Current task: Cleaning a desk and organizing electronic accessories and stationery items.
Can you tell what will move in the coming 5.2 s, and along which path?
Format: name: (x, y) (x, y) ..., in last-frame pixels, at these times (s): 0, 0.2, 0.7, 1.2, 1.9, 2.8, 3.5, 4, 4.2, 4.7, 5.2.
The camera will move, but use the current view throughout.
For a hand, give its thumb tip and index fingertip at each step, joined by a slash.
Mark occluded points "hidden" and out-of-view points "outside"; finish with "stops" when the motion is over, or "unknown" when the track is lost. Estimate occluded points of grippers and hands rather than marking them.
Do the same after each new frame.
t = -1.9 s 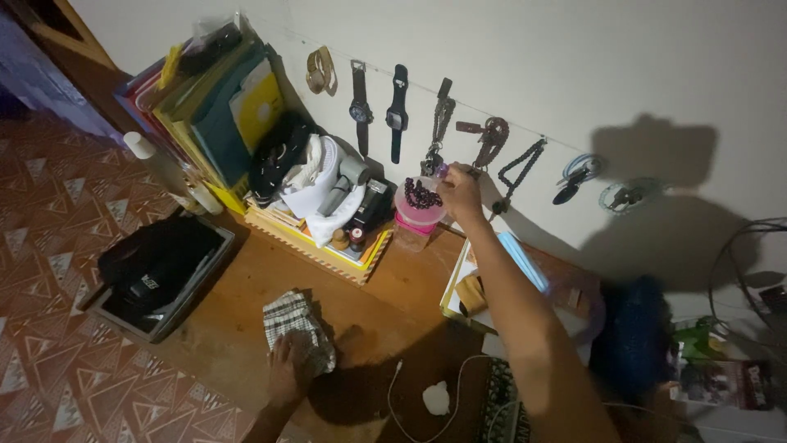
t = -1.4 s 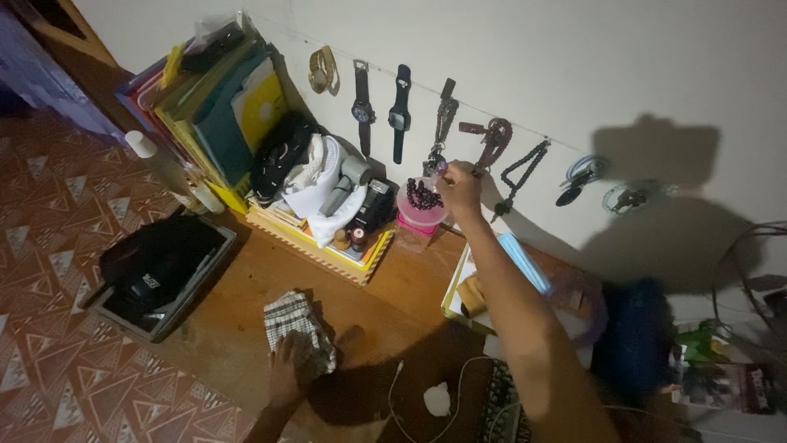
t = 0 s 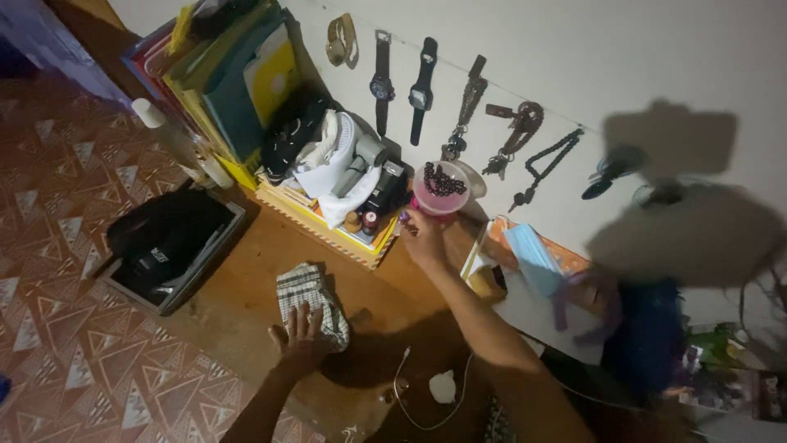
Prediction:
checkered cloth: (311, 304) (311, 304) (311, 304) (311, 304) (341, 307) (423, 262) (450, 246) (415, 275) (412, 295) stops
left hand: (334, 343)/(319, 308) (334, 334)/(320, 304) (328, 338)/(319, 308) (334, 339)/(321, 305) (350, 345)/(348, 313) (317, 344)/(288, 310) (321, 349)/(291, 313) (319, 350)/(293, 312) stops
right hand: (401, 226)/(405, 210) (397, 222)/(401, 210) (387, 220)/(393, 209) (387, 222)/(397, 208) (382, 316)/(384, 295) (431, 273)/(429, 260) (441, 266)/(447, 242) (408, 303)/(412, 283) (404, 286)/(414, 268) (434, 235)/(442, 233) (421, 260)/(429, 250)

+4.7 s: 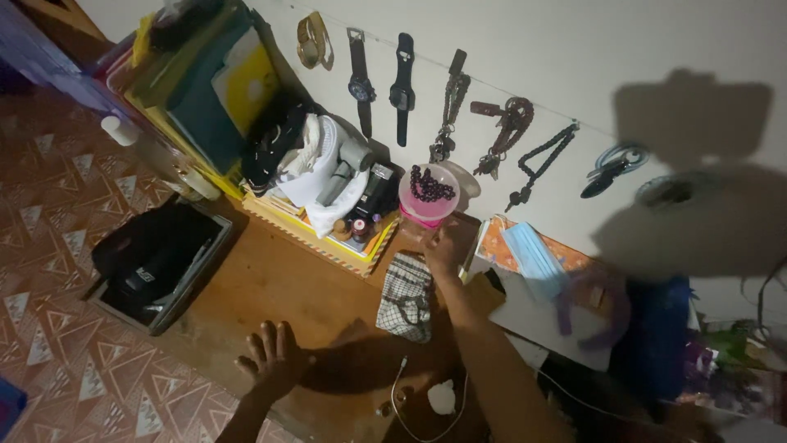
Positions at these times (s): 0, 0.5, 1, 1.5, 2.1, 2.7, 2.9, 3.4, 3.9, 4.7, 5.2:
checkered cloth: (406, 298) (406, 298) (394, 288) (391, 281) (396, 275) (451, 244) (450, 242) (394, 306) (415, 278) (352, 317) (362, 321)
left hand: (314, 361)/(284, 324) (315, 361)/(287, 324) (316, 358)/(286, 322) (317, 359)/(284, 323) (315, 361)/(285, 324) (315, 359)/(285, 322) (316, 360)/(285, 323) (316, 359)/(284, 323) (316, 356)/(283, 321) (313, 352)/(288, 321) (322, 345)/(296, 315)
right hand: (425, 235)/(434, 233) (412, 263)/(420, 252) (399, 312)/(390, 290) (375, 316)/(375, 288) (387, 298)/(384, 278) (437, 260)/(440, 247) (439, 259)/(445, 242) (383, 312)/(379, 303) (403, 309)/(401, 288) (364, 324)/(358, 324) (376, 305)/(382, 290)

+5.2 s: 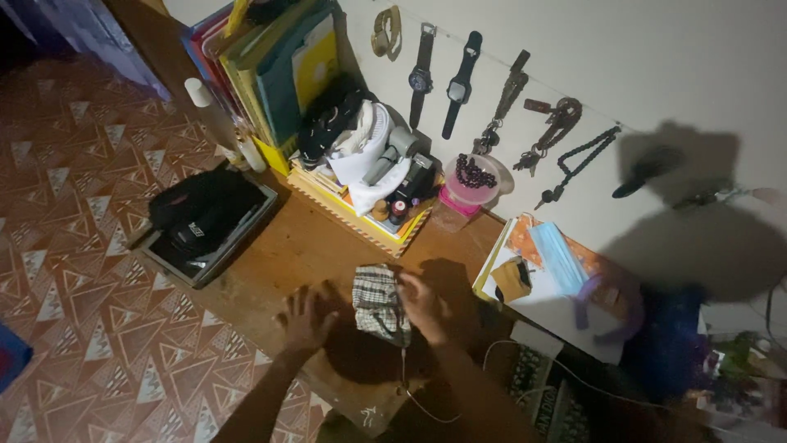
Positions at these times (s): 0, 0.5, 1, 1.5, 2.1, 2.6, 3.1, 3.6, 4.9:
checkered cloth: (380, 303) (385, 294) (328, 238) (317, 232) (273, 266) (260, 286) (339, 269) (227, 304) (268, 294)
left hand: (341, 319)/(320, 288) (387, 318)/(388, 287) (345, 273)/(333, 236) (331, 258)/(328, 237) (288, 295)/(276, 265) (266, 316)/(262, 291) (349, 302)/(351, 272) (247, 326)/(245, 304) (292, 322)/(278, 292)
right hand: (397, 287)/(403, 275) (436, 298)/(441, 274) (435, 305)/(439, 271) (436, 306)/(441, 270) (434, 306)/(439, 270) (434, 308)/(439, 273) (435, 308)/(440, 273) (432, 305)/(438, 271) (430, 304)/(437, 272)

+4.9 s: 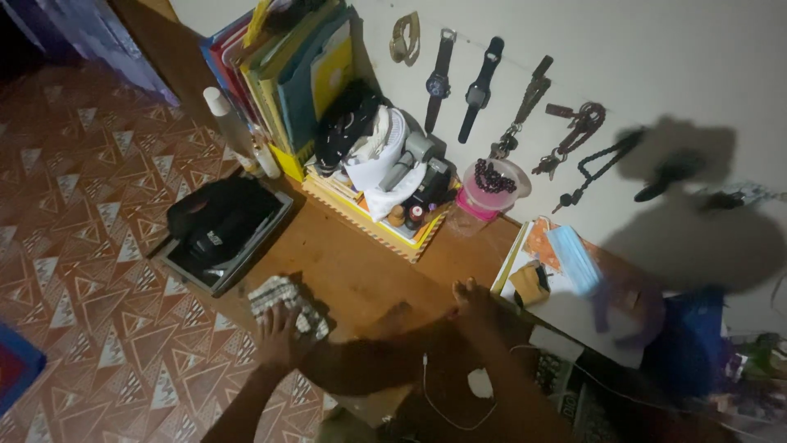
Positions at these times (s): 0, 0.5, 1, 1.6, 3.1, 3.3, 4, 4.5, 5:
checkered cloth: (288, 306) (365, 270) (312, 263) (271, 313) (304, 319) stops
white charging cable: (478, 423) (478, 423) (478, 423) (478, 423) (470, 411) (467, 410) (474, 411) stops
left hand: (312, 334)/(298, 304) (340, 276)/(331, 247) (332, 288)/(322, 259) (296, 344)/(285, 315) (323, 354)/(315, 323) stops
right hand: (449, 314)/(456, 282) (450, 316)/(456, 279) (453, 312)/(457, 279) (449, 313)/(454, 279) (415, 340)/(426, 341) (411, 348)/(428, 343) (420, 342)/(425, 341) (423, 335)/(429, 336) (428, 331)/(437, 337)

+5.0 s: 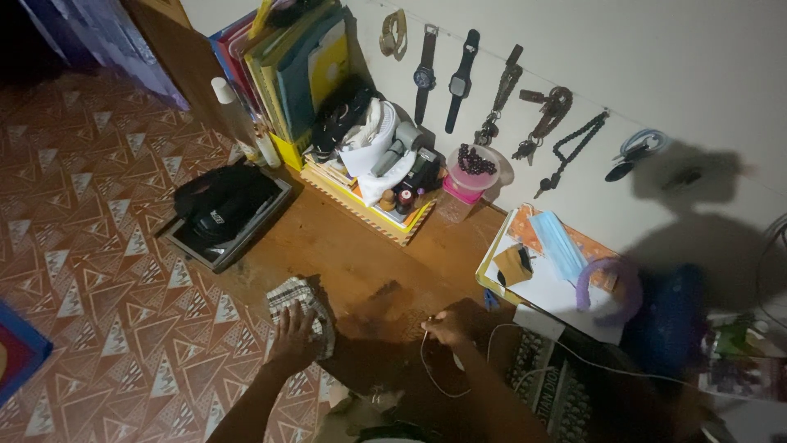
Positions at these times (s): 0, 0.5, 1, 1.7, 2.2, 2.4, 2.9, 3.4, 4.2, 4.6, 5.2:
left hand: (319, 342)/(312, 308) (318, 339)/(311, 307) (319, 339)/(312, 307) (319, 340)/(313, 306) (318, 337)/(313, 304) (321, 337)/(316, 300) (331, 330)/(320, 296) (327, 331)/(319, 296) (325, 332)/(318, 299) (328, 330)/(321, 298) (330, 326)/(321, 293)
right hand: (421, 323)/(430, 330) (427, 345)/(440, 345) (433, 346)/(440, 346) (436, 332)/(438, 329) (443, 310)/(440, 307) (451, 292)/(450, 284) (485, 212)/(485, 204) (486, 155)/(491, 151) (488, 156)/(488, 153) (496, 194)/(500, 195) (459, 339)/(462, 327)

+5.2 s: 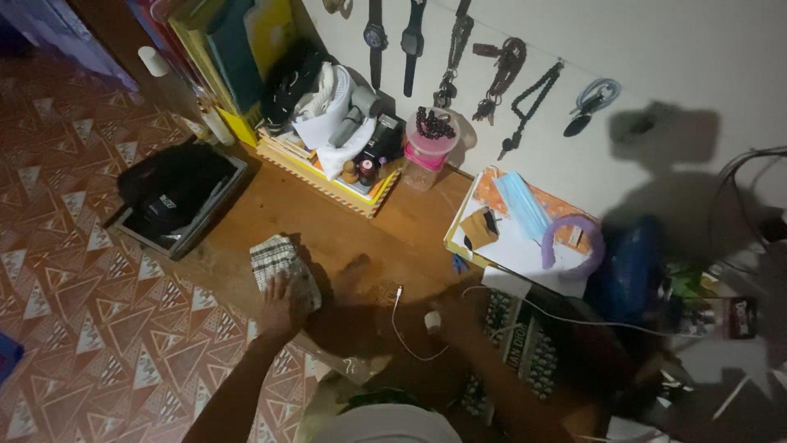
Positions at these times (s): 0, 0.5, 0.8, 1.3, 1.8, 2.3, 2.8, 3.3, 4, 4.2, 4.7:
small white pad: (433, 321) (440, 304) (446, 275) (471, 260) (486, 277) (474, 259) (393, 175) (362, 105) (369, 126) (393, 209) hidden
tan pouch: (478, 228) (478, 228) (478, 228) (478, 228) (478, 230) (462, 234) (371, 152) (341, 92) (350, 87) stops
right hand: (436, 307)/(439, 295) (432, 302)/(438, 298) (445, 272)/(444, 259) (478, 244)/(473, 242) (478, 242)/(495, 242) (471, 241)/(476, 239) (384, 156)/(387, 141) (354, 89)/(354, 78) (364, 133)/(367, 122) (386, 189)/(388, 189) (426, 282)/(425, 274)

